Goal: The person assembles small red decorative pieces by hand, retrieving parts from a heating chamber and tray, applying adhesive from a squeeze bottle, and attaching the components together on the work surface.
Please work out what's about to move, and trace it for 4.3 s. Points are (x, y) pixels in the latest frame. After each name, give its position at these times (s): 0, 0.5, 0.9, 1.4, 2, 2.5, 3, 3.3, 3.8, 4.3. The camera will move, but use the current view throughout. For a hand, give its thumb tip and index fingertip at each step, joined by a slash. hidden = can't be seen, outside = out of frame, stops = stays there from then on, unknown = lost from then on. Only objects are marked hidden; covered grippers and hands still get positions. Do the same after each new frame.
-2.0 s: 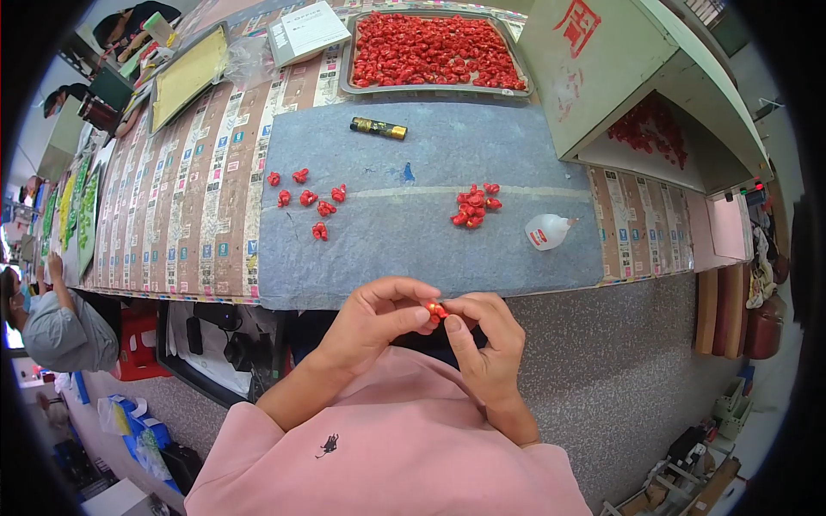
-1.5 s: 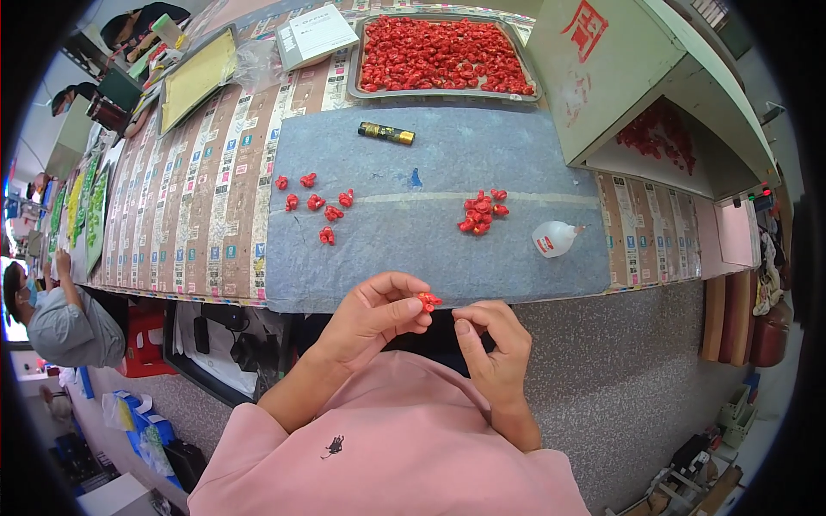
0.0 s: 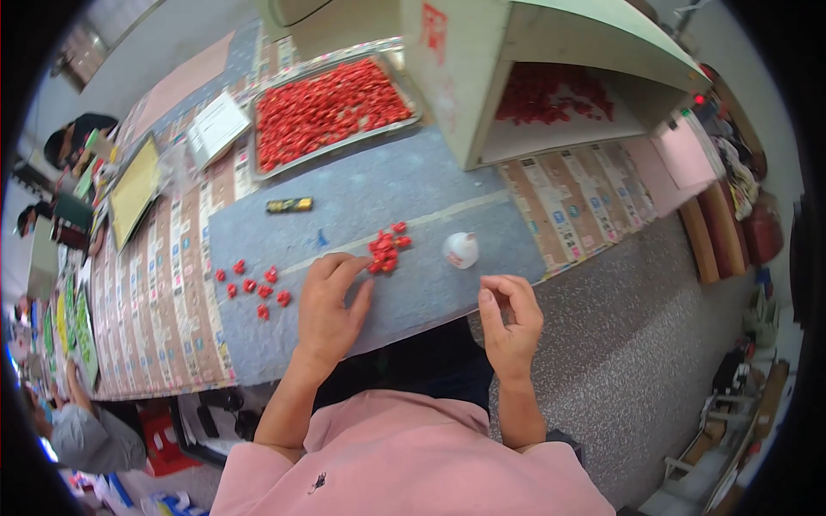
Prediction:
white glue squeeze bottle: (461, 250) (461, 250) (466, 276) (463, 341) stops
small red decorative piece: (376, 267) (375, 292) (375, 314) (381, 331) (386, 334) stops
left hand: (369, 285)/(369, 268) (368, 295)/(364, 281) (370, 319)/(379, 297) (380, 334)/(385, 315) (385, 339)/(386, 322) stops
right hand: (486, 292)/(488, 281) (470, 278)/(491, 242) (461, 285)/(473, 253) (448, 353)/(481, 317) (444, 360)/(473, 331) (446, 360)/(474, 329) (445, 355)/(472, 328) stops

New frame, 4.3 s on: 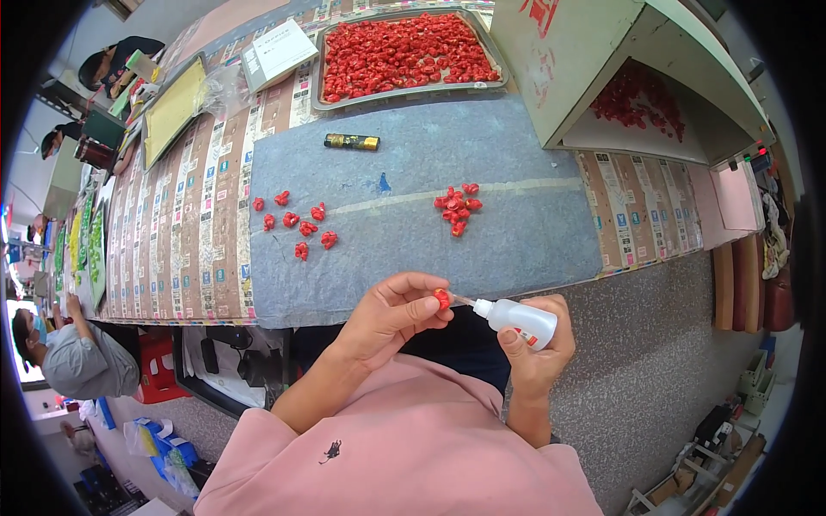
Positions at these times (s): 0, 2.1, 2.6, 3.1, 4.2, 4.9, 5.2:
white glue squeeze bottle: (521, 324) (521, 331) (517, 333) (519, 329) (467, 248) stops
small red decorative piece: (441, 299) (442, 296) (440, 295) (441, 297) (440, 310) (437, 316) (440, 320)
left hand: (433, 301)/(440, 286) (437, 310)/(429, 289) (438, 311)/(427, 291) (438, 312)/(429, 292) (428, 311)/(439, 298) (424, 315)/(433, 303) (429, 318)/(438, 309)
right hand: (496, 330)/(524, 307) (494, 340)/(524, 314) (492, 344)/(520, 316) (493, 337)/(522, 313) (462, 264)/(479, 238) (603, 121)/(605, 113) (599, 118)/(598, 114)

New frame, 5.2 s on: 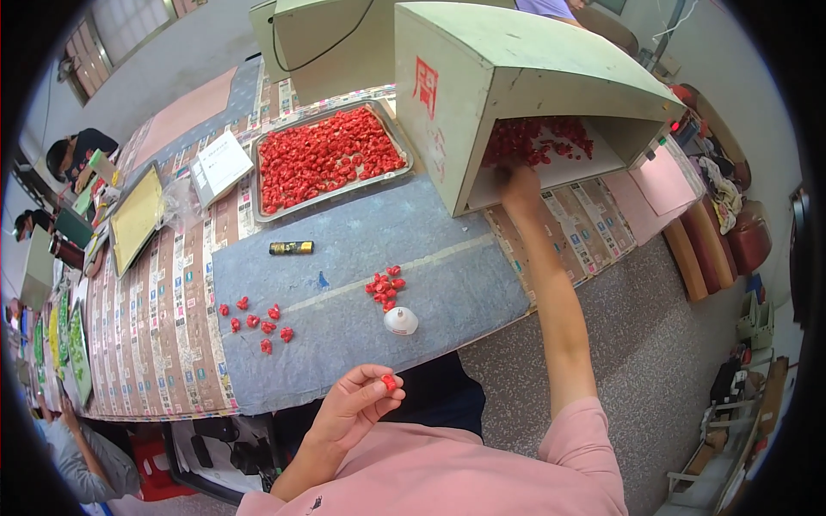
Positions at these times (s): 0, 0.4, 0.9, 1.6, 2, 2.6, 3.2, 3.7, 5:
small red decorative piece: (390, 383) (391, 373) (399, 378) (402, 379) (404, 383) (405, 385) stops
tiny red attachment part: hidden (459, 299) (407, 381) (408, 379) (409, 384) (409, 385) stops
left hand: (379, 383)/(386, 374) (382, 376)/(387, 363) (394, 385)/(394, 371) (402, 388)/(400, 375) (404, 393)/(402, 380) (404, 395)/(403, 381) (405, 397)/(404, 383) (404, 397)/(403, 382) (399, 393)/(403, 381)
right hand: (502, 168)/(501, 165) (464, 301)/(460, 293) (414, 382)/(411, 375) (412, 381)/(415, 376) (412, 387)/(417, 382) stops

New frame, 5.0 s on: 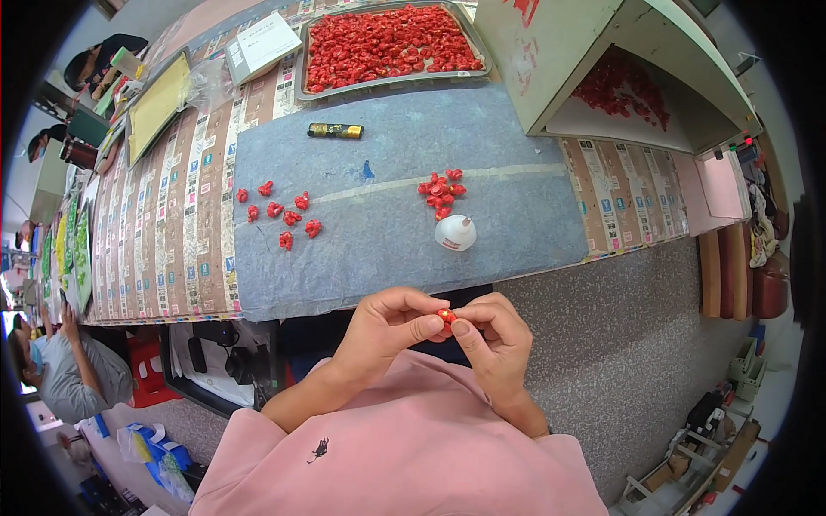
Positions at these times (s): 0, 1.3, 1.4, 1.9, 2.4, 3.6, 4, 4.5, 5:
white glue squeeze bottle: (454, 232) (454, 232) (454, 232) (454, 232) (454, 232) (469, 240) (502, 286) (489, 295) (485, 304)
small red decorative piece: (445, 319) (445, 325) (445, 325) (435, 322) (434, 324) (306, 237) stops
small red decorative piece: (423, 188) (423, 188) (423, 188) (423, 188) (423, 188) (423, 188) (423, 188) (419, 192) (403, 278)
left hand: (438, 321)/(444, 307) (436, 326)/(446, 313) (435, 326)/(444, 312) (430, 330)/(436, 313) (428, 331)/(432, 316) (396, 283)/(403, 267) (395, 206)/(397, 174) (418, 200)/(420, 188) (407, 283)/(415, 268)
right hand: (455, 323)/(458, 314) (454, 332)/(456, 317) (453, 332)/(455, 316) (443, 333)/(450, 317) (442, 332)/(447, 318) (461, 252)/(478, 217) (493, 292)/(507, 259) (478, 302)/(494, 268) (473, 320)/(494, 272)

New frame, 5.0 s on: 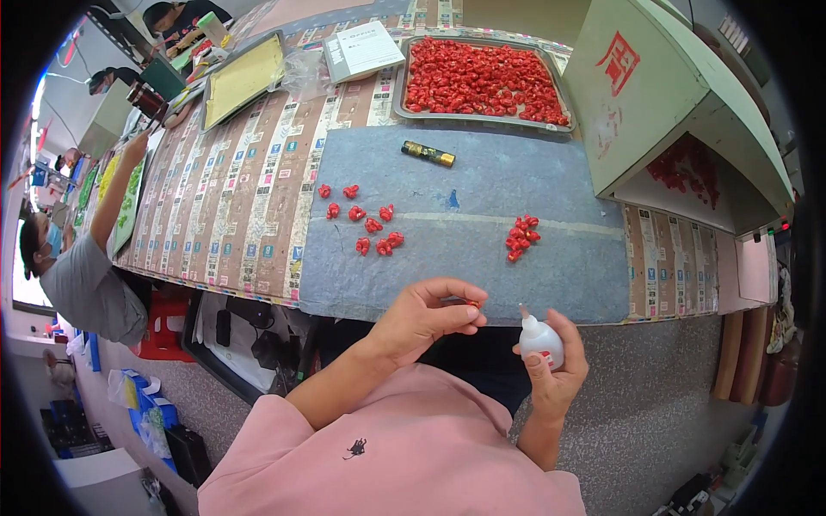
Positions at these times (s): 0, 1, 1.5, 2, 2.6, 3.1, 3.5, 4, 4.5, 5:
white glue squeeze bottle: (539, 343) (565, 367) (563, 366) (563, 364) (563, 363) (564, 360) (563, 361) (561, 365) (565, 366) (556, 371)
small red decorative piece: (472, 306) (494, 327) stops
left hand: (471, 311)/(480, 298) (481, 326)/(495, 312) (480, 328)/(494, 314) (480, 327)/(493, 315) (479, 327)/(494, 316) (479, 326)/(496, 317) (481, 328)/(497, 317) (482, 328)/(497, 317) (484, 335)/(490, 317) (486, 339)/(483, 319)
right hand: (523, 356)/(547, 316) (543, 373)/(567, 352) (541, 371)/(565, 350) (541, 372)/(565, 350) (545, 370)/(566, 349) (545, 367)/(565, 346) (543, 366)/(565, 346) (541, 370)/(564, 352) (544, 372)/(565, 352) (534, 374)/(559, 355)

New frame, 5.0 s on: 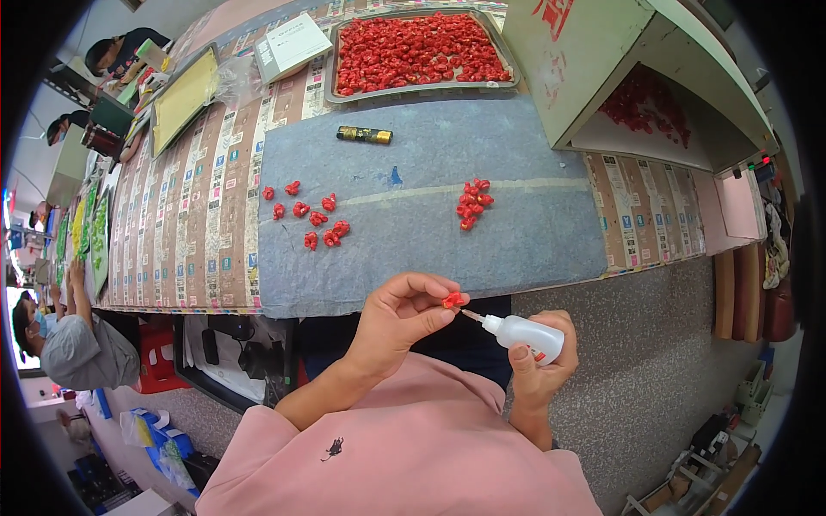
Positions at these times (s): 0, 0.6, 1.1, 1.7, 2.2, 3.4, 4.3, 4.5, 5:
white glue squeeze bottle: (529, 341) (541, 310) (512, 241) stops
small red decorative piece: (454, 301) (455, 301) (450, 314) (463, 313) (473, 319) (480, 322) (480, 326) stops
left hand: (450, 316)/(443, 295) (450, 313)/(448, 291) (439, 317)/(448, 299) (452, 313)/(460, 299) (463, 319)/(471, 306) (472, 328)/(479, 312) (473, 335)/(481, 319) stops
right hand: (507, 346)/(534, 322) (519, 313)/(547, 297) (504, 255)/(517, 230) (599, 117)/(597, 107) (590, 119)/(587, 107) unknown

